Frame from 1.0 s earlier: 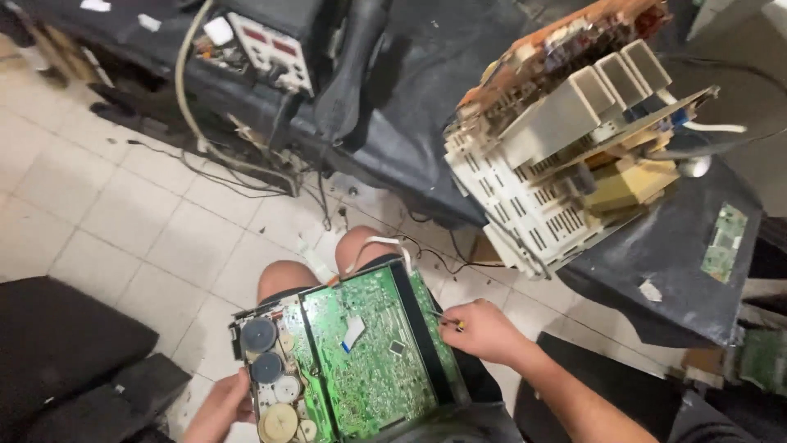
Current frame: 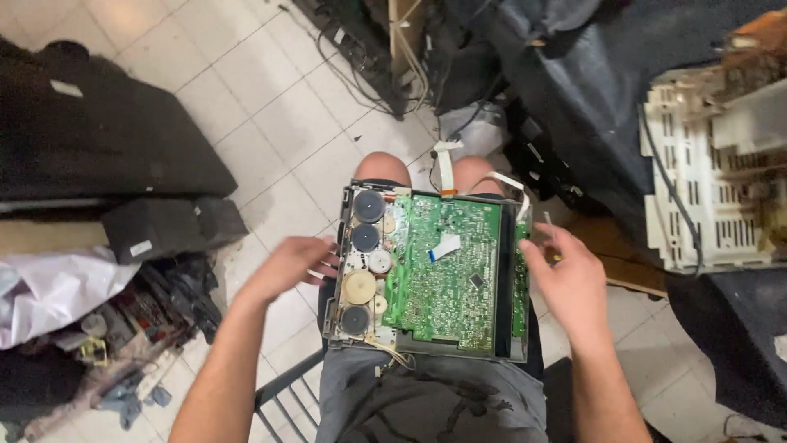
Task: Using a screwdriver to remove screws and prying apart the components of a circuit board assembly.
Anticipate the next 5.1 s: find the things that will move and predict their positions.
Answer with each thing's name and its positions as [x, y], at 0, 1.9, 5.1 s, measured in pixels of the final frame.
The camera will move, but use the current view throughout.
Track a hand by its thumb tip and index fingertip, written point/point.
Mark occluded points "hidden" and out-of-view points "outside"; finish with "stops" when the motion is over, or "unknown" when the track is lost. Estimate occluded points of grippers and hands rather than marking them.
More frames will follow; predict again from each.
green circuit board assembly with gears: [428, 271] [422, 246] [422, 246]
right hand: [520, 247]/[529, 231] outside [603, 42]/[593, 39]

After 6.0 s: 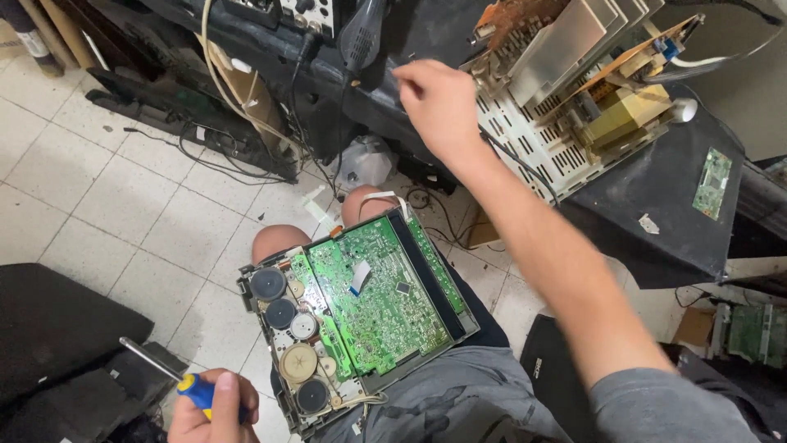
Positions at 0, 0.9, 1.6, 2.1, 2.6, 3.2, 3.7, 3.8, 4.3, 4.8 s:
blue and yellow screwdriver: [191, 386] [292, 366] [296, 396] [343, 363] [338, 361] [362, 349] [259, 293] [261, 282] [292, 237] [293, 233]
left hand: [222, 380]/[231, 388] [294, 377]/[295, 354] [300, 411]/[268, 389] [356, 366]/[322, 359] [348, 368]/[315, 359] [376, 362]/[347, 350] [253, 290]/[222, 279] [259, 269]/[226, 257] [309, 227]/[290, 218] [308, 223]/[291, 216]
right hand: [407, 91]/[397, 79] [436, 230]/[447, 255] [420, 278]/[404, 273] [405, 281]/[396, 292] [403, 280]/[392, 291] [404, 278]/[392, 281] [433, 256]/[422, 289] [444, 251]/[439, 284] [446, 243]/[440, 275] [433, 236]/[429, 275]

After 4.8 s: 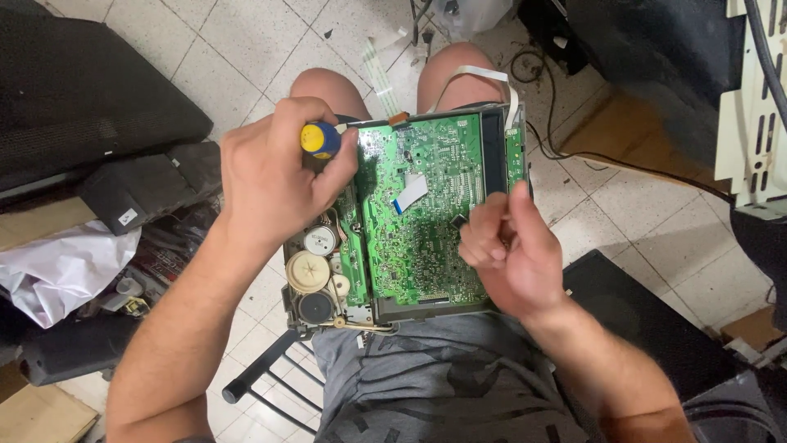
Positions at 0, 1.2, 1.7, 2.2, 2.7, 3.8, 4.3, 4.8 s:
left hand: [347, 125]/[322, 116] [317, 152]/[318, 146] [326, 156]/[317, 154] [312, 161]/[311, 156] [319, 156]/[333, 148] [323, 129]/[306, 152] [311, 152]/[297, 174] [339, 134]/[322, 128]
right hand: [522, 187]/[498, 241] [366, 152]/[365, 146] [366, 157]/[368, 149] [359, 149]/[375, 152] [351, 148]/[363, 150] [386, 104]/[394, 89] [379, 97]/[387, 89] [355, 145]/[373, 151]

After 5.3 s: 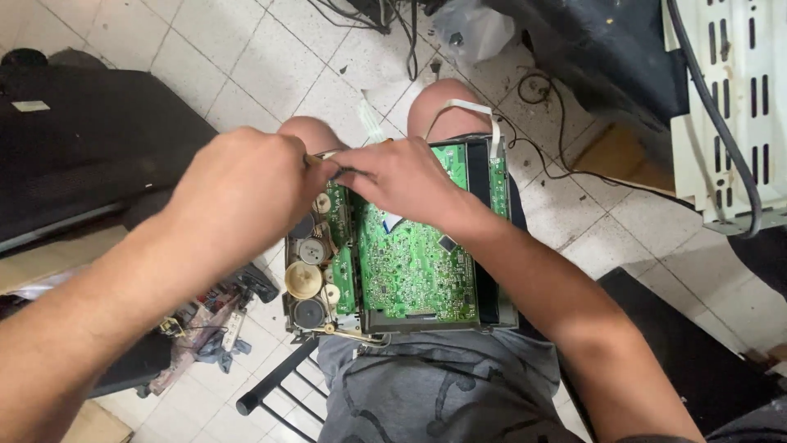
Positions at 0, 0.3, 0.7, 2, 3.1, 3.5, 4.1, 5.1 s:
left hand: [323, 165]/[299, 165] [304, 180]/[300, 178] [337, 170]/[308, 165] [316, 176]/[308, 192] [318, 174]/[326, 170] [339, 163]/[334, 168] [314, 170]/[334, 159] [315, 170]/[304, 188]
right hand: [347, 175]/[331, 164] [353, 177]/[350, 171] [349, 174]/[346, 174] [381, 130]/[359, 131] [381, 126]/[361, 131] [366, 152]/[369, 164] [372, 149]/[376, 159] [351, 167]/[377, 174]

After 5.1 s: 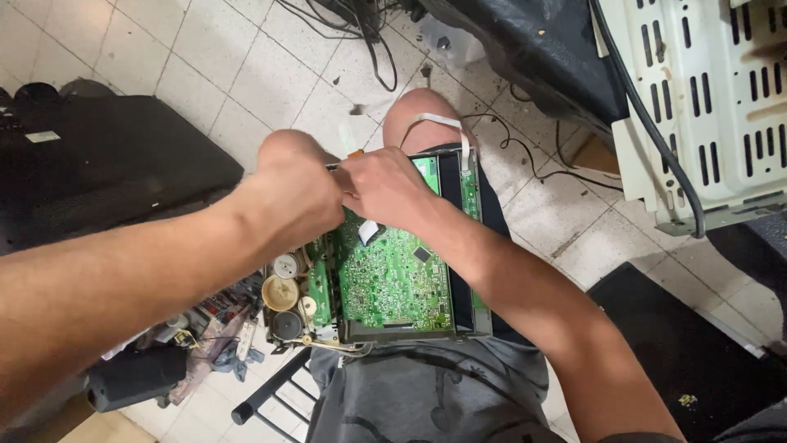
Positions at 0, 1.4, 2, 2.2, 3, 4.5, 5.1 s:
blue and yellow screwdriver: hidden hidden hidden hidden [278, 349] [290, 355] [307, 340]
left hand: [299, 190]/[290, 207] [300, 187]/[296, 200] [308, 182]/[300, 201] [306, 179]/[300, 203] [280, 366]/[263, 348] [290, 360]/[252, 341] [310, 343]/[270, 328]
right hand: [334, 184]/[359, 190] [356, 131]/[352, 134] [357, 130]/[355, 135] [361, 130]/[358, 132] [436, 287]/[425, 263] [425, 283]/[388, 296] [427, 281]/[392, 294]

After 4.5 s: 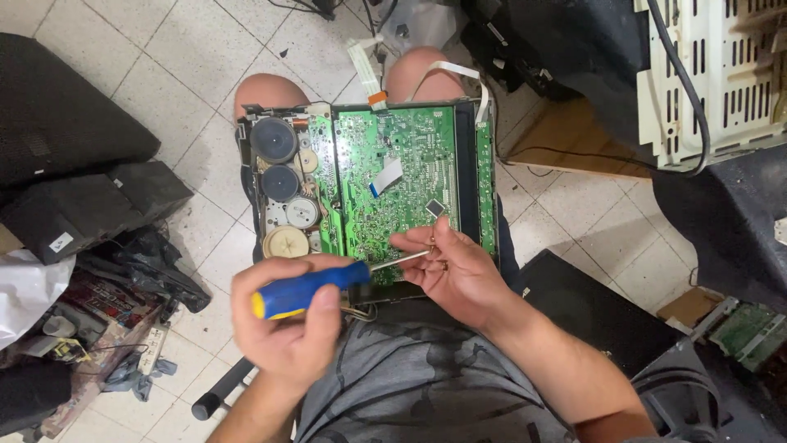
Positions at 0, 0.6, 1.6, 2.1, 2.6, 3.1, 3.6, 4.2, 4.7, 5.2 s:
blue and yellow screwdriver: [334, 279] [348, 266] [351, 141] [385, 110] [405, 101] hidden hidden hidden hidden hidden
left hand: [332, 286]/[291, 265] [348, 272]/[311, 252] [365, 142]/[334, 108] [397, 114]/[386, 82] [410, 110]/[400, 71] [416, 100]/[403, 86] [434, 107]/[437, 100] [441, 99]/[431, 98] [433, 102]/[422, 101] [437, 121]/[423, 130]
right hand: [447, 222]/[412, 234] [445, 222]/[412, 236] [462, 199]/[474, 248] [483, 172]/[460, 150] [417, 133]/[407, 116] [410, 135]/[416, 139] [405, 142]/[407, 120] stops

